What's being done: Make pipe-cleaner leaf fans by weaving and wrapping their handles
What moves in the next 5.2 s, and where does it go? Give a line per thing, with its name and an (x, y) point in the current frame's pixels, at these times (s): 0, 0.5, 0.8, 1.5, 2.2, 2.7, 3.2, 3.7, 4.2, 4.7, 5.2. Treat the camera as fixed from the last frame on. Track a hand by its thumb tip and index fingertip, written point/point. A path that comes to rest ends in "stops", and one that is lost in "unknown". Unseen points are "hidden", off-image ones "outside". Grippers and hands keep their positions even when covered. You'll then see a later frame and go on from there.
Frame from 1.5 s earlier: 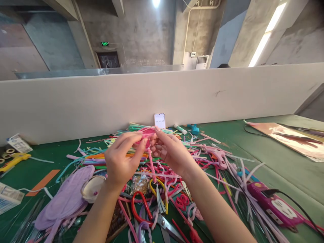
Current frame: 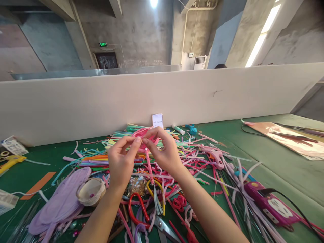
small pink pipe-cleaner bow: (142, 139) (141, 136) (140, 138) (141, 143) (138, 138) (140, 141) (135, 143) (139, 135) (140, 137) stops
left hand: (141, 139)/(141, 143) (135, 136)/(136, 138) (138, 141)/(139, 139) (140, 141)/(138, 147) (135, 140)/(138, 138) (139, 140)/(138, 149) (137, 141)/(131, 150) (138, 137)/(137, 134) (140, 142)/(139, 137) (139, 140)/(134, 139) (136, 141)/(136, 138)
right hand: (146, 139)/(145, 141) (147, 133)/(146, 134) (142, 137)/(142, 141) (146, 143)/(139, 146) (140, 141)/(141, 142) (147, 142)/(141, 147) (144, 146)/(133, 149) (142, 137)/(142, 138) (145, 136)/(143, 138) (144, 139)/(137, 136) (140, 144)/(136, 137)

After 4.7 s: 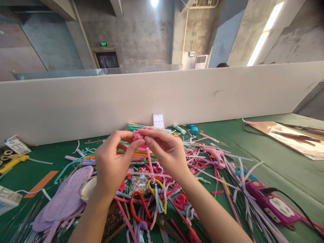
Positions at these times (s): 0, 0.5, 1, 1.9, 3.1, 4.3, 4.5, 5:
small pink pipe-cleaner bow: (138, 137) (139, 137) (143, 144) (146, 143) (144, 136) (139, 135) (139, 137) (143, 145)
left hand: (141, 140)/(136, 138) (138, 141)/(138, 137) (141, 144)/(143, 143) (141, 143)/(144, 146) (143, 137)/(145, 141) (141, 138)/(141, 137) (143, 142)/(140, 141) (146, 146)/(146, 148)
right hand: (146, 138)/(139, 135) (142, 143)/(138, 136) (146, 145)/(145, 145) (149, 140)/(143, 143) (145, 136)/(143, 136) (142, 139)/(140, 137) (143, 140)/(142, 140) (147, 148)/(145, 147)

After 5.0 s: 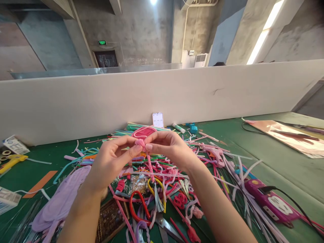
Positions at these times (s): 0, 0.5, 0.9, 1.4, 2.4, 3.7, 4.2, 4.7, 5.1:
small pink pipe-cleaner bow: (141, 144) (141, 143) (142, 139) (140, 137) (144, 137) (142, 134) (142, 137) (144, 145) (143, 144)
left hand: (144, 145)/(145, 147) (143, 143)/(145, 143) (146, 141)/(145, 144) (144, 137)/(142, 139) (145, 139)/(145, 142) (141, 134)/(140, 136) (143, 137)/(143, 140) (145, 146)/(144, 148) (144, 145)/(143, 150)
right hand: (145, 147)/(144, 146) (146, 148)/(142, 147) (144, 143)/(144, 143) (141, 135)/(143, 142) (144, 133)/(146, 140) (142, 136)/(143, 141) (144, 139)/(146, 146) (149, 146)/(147, 149) (146, 145)/(146, 149)

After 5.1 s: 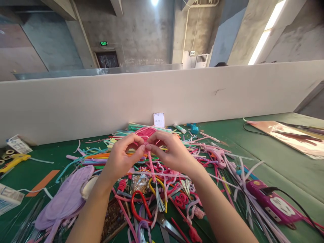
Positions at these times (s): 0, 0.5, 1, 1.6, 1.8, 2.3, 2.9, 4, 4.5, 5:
small pink pipe-cleaner bow: (145, 144) (148, 141) (147, 141) (145, 137) (147, 139) (144, 137) (140, 136) (148, 134) (147, 137) (148, 133)
left hand: (146, 145)/(145, 149) (152, 143)/(149, 144) (150, 143)/(148, 146) (147, 138)/(145, 142) (150, 141)/(148, 143) (143, 139)/(145, 143) (134, 132)/(140, 134) (149, 138)/(147, 139) (148, 140)/(148, 142) (147, 137)/(146, 137)
right hand: (148, 145)/(148, 149) (151, 139)/(152, 145) (149, 140)/(150, 146) (146, 135)/(146, 140) (147, 138)/(146, 141) (144, 136)/(146, 141) (144, 135)/(144, 139) (150, 130)/(151, 137) (147, 134)/(149, 139) (149, 129)/(147, 137)

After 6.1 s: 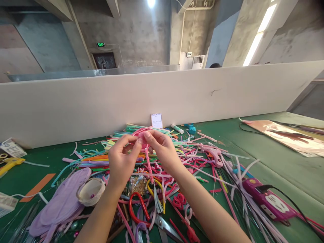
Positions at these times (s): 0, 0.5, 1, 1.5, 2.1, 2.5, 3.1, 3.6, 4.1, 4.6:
small pink pipe-cleaner bow: (142, 137) (140, 138) (144, 144) (143, 141) (142, 139) (143, 142) (144, 142) (143, 138) (143, 143) (144, 147)
left hand: (141, 140)/(141, 144) (140, 139)/(140, 141) (145, 145)/(147, 147) (142, 142)/(143, 147) (142, 139)/(141, 143) (144, 142)/(146, 146) (143, 143)/(144, 147) (139, 137)/(141, 140) (141, 141)/(141, 147) (144, 145)/(145, 150)
right hand: (143, 133)/(142, 140) (141, 138)/(142, 141) (145, 143)/(144, 145) (143, 138)/(146, 141) (144, 139)/(142, 141) (142, 143)/(145, 145) (147, 140)/(145, 146) (145, 134)/(144, 137) (144, 146)/(141, 144) (147, 149)/(145, 150)

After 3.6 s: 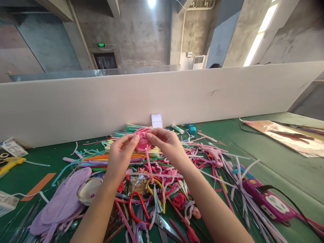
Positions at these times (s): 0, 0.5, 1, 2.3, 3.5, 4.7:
small pink pipe-cleaner bow: (143, 138) (143, 143) (144, 147) (145, 147) (142, 141) (143, 138)
left hand: (139, 137)/(141, 140) (141, 141)/(142, 147) (145, 145)/(145, 150) (143, 145)/(143, 150) (143, 140)/(143, 145) (141, 137)/(141, 141)
right hand: (145, 134)/(144, 137) (144, 146)/(141, 144) (147, 149)/(146, 150) (147, 149)/(146, 151) (146, 144)/(142, 144) (144, 137)/(143, 142)

